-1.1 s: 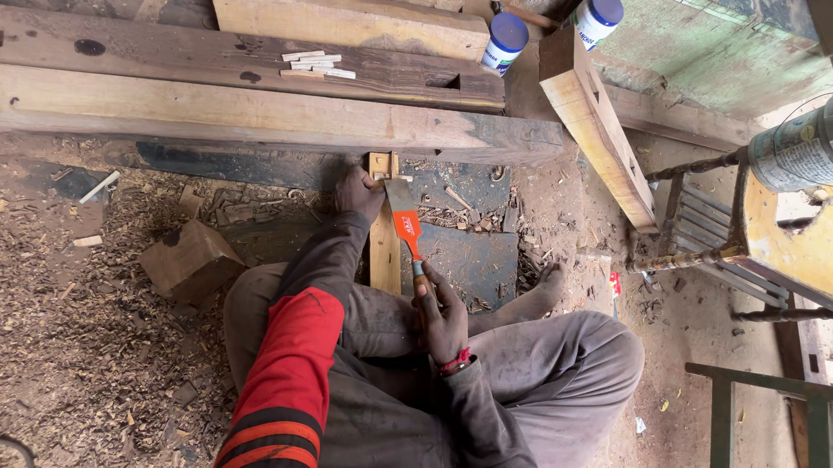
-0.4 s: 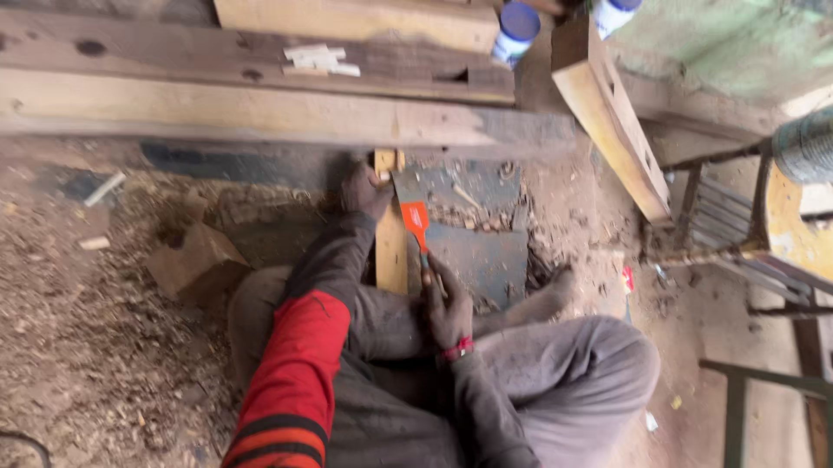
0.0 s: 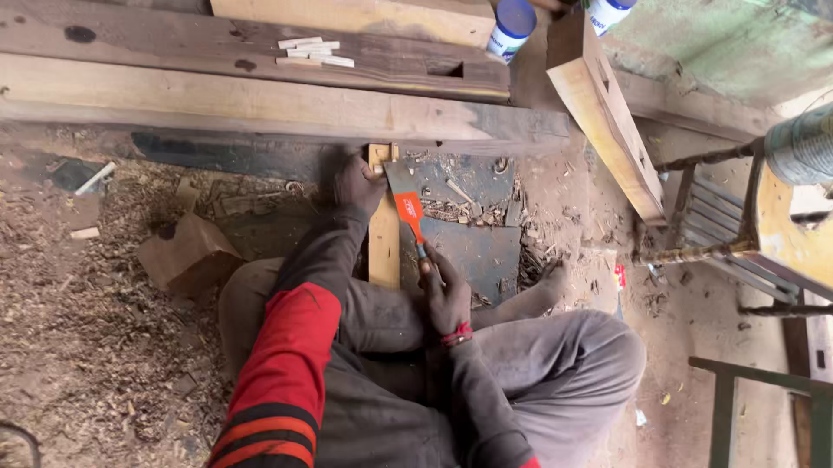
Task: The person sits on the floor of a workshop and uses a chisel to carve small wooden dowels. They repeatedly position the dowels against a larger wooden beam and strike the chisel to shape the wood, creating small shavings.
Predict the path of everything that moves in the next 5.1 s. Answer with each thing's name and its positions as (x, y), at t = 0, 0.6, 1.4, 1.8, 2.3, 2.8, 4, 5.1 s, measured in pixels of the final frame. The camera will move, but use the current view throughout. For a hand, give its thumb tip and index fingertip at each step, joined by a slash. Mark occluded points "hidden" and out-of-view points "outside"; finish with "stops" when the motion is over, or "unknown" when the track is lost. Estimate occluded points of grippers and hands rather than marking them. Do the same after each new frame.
orange wide-blade chisel with wooden handle: (413, 217) (410, 206) (425, 239) (427, 238) (428, 237) (428, 237) (428, 248) (418, 240)
small wooden dowel: (380, 170) (380, 178) (389, 179) (393, 179) (394, 178) (397, 178) (390, 180) (378, 177)
left hand: (393, 174)/(367, 177) (386, 182)/(369, 180) (396, 187)/(372, 176) (391, 181)/(383, 175) (384, 192)/(385, 179) (391, 196)/(392, 165) (392, 186)/(377, 164) (383, 185)/(353, 166)
right hand: (431, 274)/(432, 252) (413, 243)/(417, 226) (434, 273)/(430, 256) (435, 273)/(434, 253) (433, 273)/(434, 252) (433, 273)/(435, 252) (435, 294)/(440, 271) (425, 292)/(431, 266)

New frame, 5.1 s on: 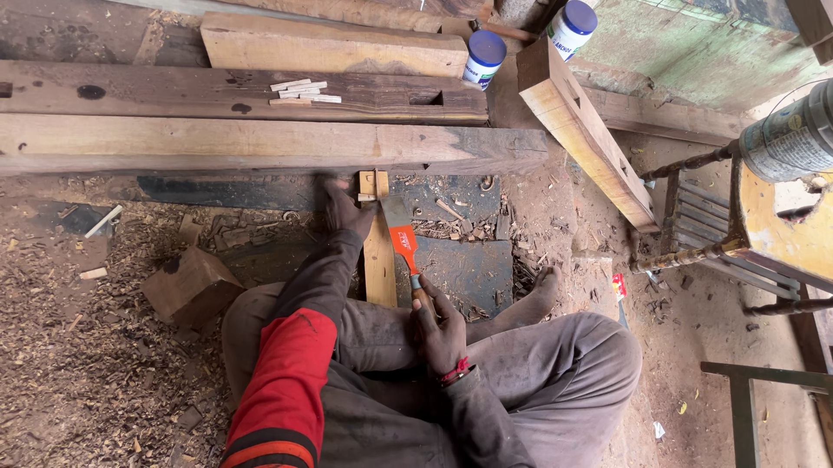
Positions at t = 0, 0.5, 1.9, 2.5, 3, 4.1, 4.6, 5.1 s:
orange wide-blade chisel with wooden handle: (407, 252) (399, 253) (402, 237) (398, 233) (396, 227) (424, 240) (425, 259) (420, 252)
small wooden dowel: (368, 198) (367, 198) (366, 198) (364, 197) (365, 201) (382, 203) (383, 203) (385, 196)
left hand: (373, 205)/(344, 188) (376, 201)/(339, 182) (372, 202)/(317, 177) (370, 203)/(334, 180) (375, 196)/(337, 185) (383, 206)/(373, 202) stops
right hand: (416, 302)/(422, 277) (409, 299)/(415, 277) (412, 276)/(416, 261) (406, 270)/(409, 257) (417, 273)/(413, 256) (430, 285)/(434, 265) (433, 307)/(436, 284) (429, 294)/(431, 275)

